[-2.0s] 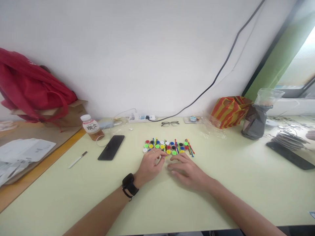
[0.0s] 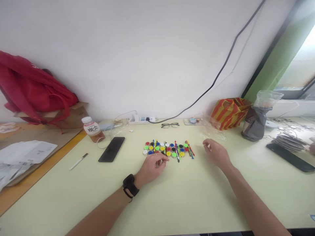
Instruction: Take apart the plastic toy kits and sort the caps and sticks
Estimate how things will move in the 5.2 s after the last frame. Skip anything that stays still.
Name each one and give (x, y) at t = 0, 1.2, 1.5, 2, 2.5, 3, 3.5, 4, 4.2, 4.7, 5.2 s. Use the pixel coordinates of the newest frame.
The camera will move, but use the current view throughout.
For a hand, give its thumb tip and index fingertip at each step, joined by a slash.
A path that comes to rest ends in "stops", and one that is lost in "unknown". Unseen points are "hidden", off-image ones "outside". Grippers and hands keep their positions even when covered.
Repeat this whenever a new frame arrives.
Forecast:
red plastic stick: (190, 148) (190, 149) (191, 148) (194, 143) (188, 147) (190, 147) (191, 149) (185, 157) (185, 156) (189, 152) (188, 150)
red plastic cap: (187, 149) (187, 149) (187, 149) (187, 149) (187, 149) (187, 150) (181, 159) (173, 171) stops
left hand: (164, 162)/(169, 163) (166, 165)/(171, 167) (165, 165)/(170, 167) (165, 165)/(170, 167) (165, 166)/(171, 168) (165, 166)/(170, 168) (167, 166)/(171, 167) (174, 175)/(175, 168) (174, 176)/(176, 174) (173, 176)/(174, 175) (174, 176)/(173, 174)
right hand: (207, 147)/(204, 146) (192, 149)/(191, 152) (193, 150)/(192, 152) (197, 145)/(196, 148) (189, 150)/(186, 149) (189, 150)/(187, 150) (187, 150)/(187, 151) (182, 159)/(179, 158) (185, 158)/(181, 156) (189, 154)/(187, 153) (188, 149)/(188, 149)

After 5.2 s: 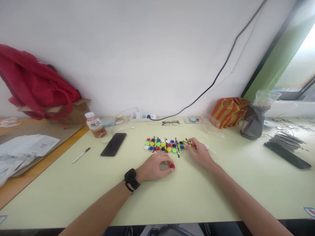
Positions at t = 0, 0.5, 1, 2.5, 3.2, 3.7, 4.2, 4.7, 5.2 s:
red plastic stick: (188, 144) (176, 162) (172, 161) (172, 166) (172, 166) (173, 166) (171, 166) stops
left hand: (174, 169)/(174, 168) (171, 160)/(171, 161) (169, 163)/(170, 165) (170, 161)/(169, 156) (162, 156)/(162, 153) (163, 155)/(163, 156) (166, 161)/(168, 160) (166, 155)/(169, 156) (166, 156)/(169, 156)
right hand: (188, 145)/(188, 145) (176, 161)/(175, 165) (179, 163)/(177, 163) (180, 169)/(178, 166) (181, 164)/(196, 174) (179, 164)/(182, 169) (178, 171)/(172, 167) (182, 160)/(186, 168) (177, 173)/(171, 167)

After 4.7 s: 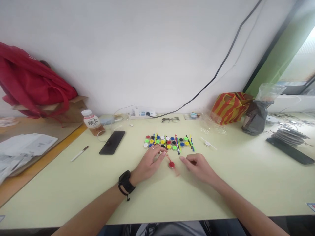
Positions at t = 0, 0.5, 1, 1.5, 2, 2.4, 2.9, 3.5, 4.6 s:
red plastic stick: (172, 165) (171, 165) (174, 166) (172, 162) (173, 163) (174, 166) (175, 167) (191, 159) hidden
red plastic cap: (172, 165) (171, 165) (173, 165) (171, 161) (173, 163) (174, 166) (174, 167) (194, 161) hidden
left hand: (165, 153)/(168, 154) (166, 154)/(168, 154) (172, 162)/(175, 160) (170, 161)/(171, 157) (172, 164)/(172, 160) (173, 168)/(173, 163) (175, 175)/(173, 165) (175, 169)/(174, 166) (175, 168)/(173, 168)
right hand: (181, 157)/(186, 165) (177, 170)/(171, 165) (178, 167)/(176, 169) (181, 165)/(177, 154) (176, 168)/(177, 169) (175, 168)/(177, 172) (176, 169)/(178, 174) (194, 163)/(199, 167) (193, 157)/(190, 153)

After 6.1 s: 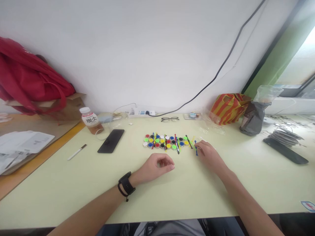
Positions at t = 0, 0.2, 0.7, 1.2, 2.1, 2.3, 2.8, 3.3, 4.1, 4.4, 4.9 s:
blue plastic stick: (196, 148) (198, 149) (199, 149) (199, 146) (201, 148) (201, 147) (190, 143) (191, 145) (179, 161) (170, 164) (169, 164)
blue plastic cap: (182, 144) (182, 144) (182, 144) (182, 144) (182, 144) (182, 144) (182, 144) (182, 144) (171, 166) (171, 163) (171, 162)
right hand: (199, 149)/(194, 147) (200, 149)/(196, 151) (200, 148)/(198, 150) (199, 144)/(199, 148) (201, 146)/(196, 140) (201, 143)/(199, 143) (195, 145)/(195, 145) (196, 149)/(193, 149) (187, 157)/(183, 159) (180, 163)/(179, 163) (176, 164)/(176, 167)

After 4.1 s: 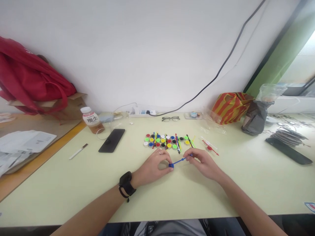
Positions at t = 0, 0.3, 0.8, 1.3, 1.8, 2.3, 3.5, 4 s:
blue plastic stick: (180, 161) (170, 163) (169, 164) (169, 165) (173, 166) (173, 162) (173, 158) (174, 162)
blue plastic cap: (171, 166) (172, 163) (172, 162) (172, 163) (171, 165) (172, 160) stops
left hand: (173, 169)/(173, 166) (175, 167)/(174, 164) (176, 167)/(177, 164) (176, 168)/(176, 165) (176, 169)/(175, 167) (173, 162)/(172, 158) stops
right hand: (187, 157)/(184, 159) (181, 163)/(180, 163) (177, 164)/(177, 166) (178, 166)/(177, 168) (178, 166)/(177, 168) (182, 159)/(178, 150) (179, 166)/(178, 145) (182, 166)/(189, 172)

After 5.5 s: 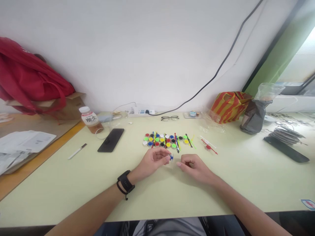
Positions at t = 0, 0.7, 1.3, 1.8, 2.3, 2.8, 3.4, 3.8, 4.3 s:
blue plastic stick: (171, 159) (171, 158) (171, 158) (171, 157) (171, 160) (176, 166) (201, 145) (206, 142) (206, 141)
blue plastic cap: (171, 158) (171, 157) (171, 157) (171, 157) (171, 159) (175, 165) (198, 151) (208, 145) hidden
left hand: (171, 158)/(171, 156) (171, 158)/(171, 155) (171, 157)/(171, 155) (170, 157)/(170, 154) (172, 159)/(172, 156) (175, 169)/(175, 165) (174, 164)/(173, 165) stops
right hand: (177, 164)/(185, 172) (179, 166)/(176, 154) (179, 167)/(174, 160) (180, 161)/(176, 157) (177, 167)/(174, 162) (175, 168)/(180, 171) (203, 152)/(207, 156) (207, 147)/(209, 149) (194, 153)/(190, 146)

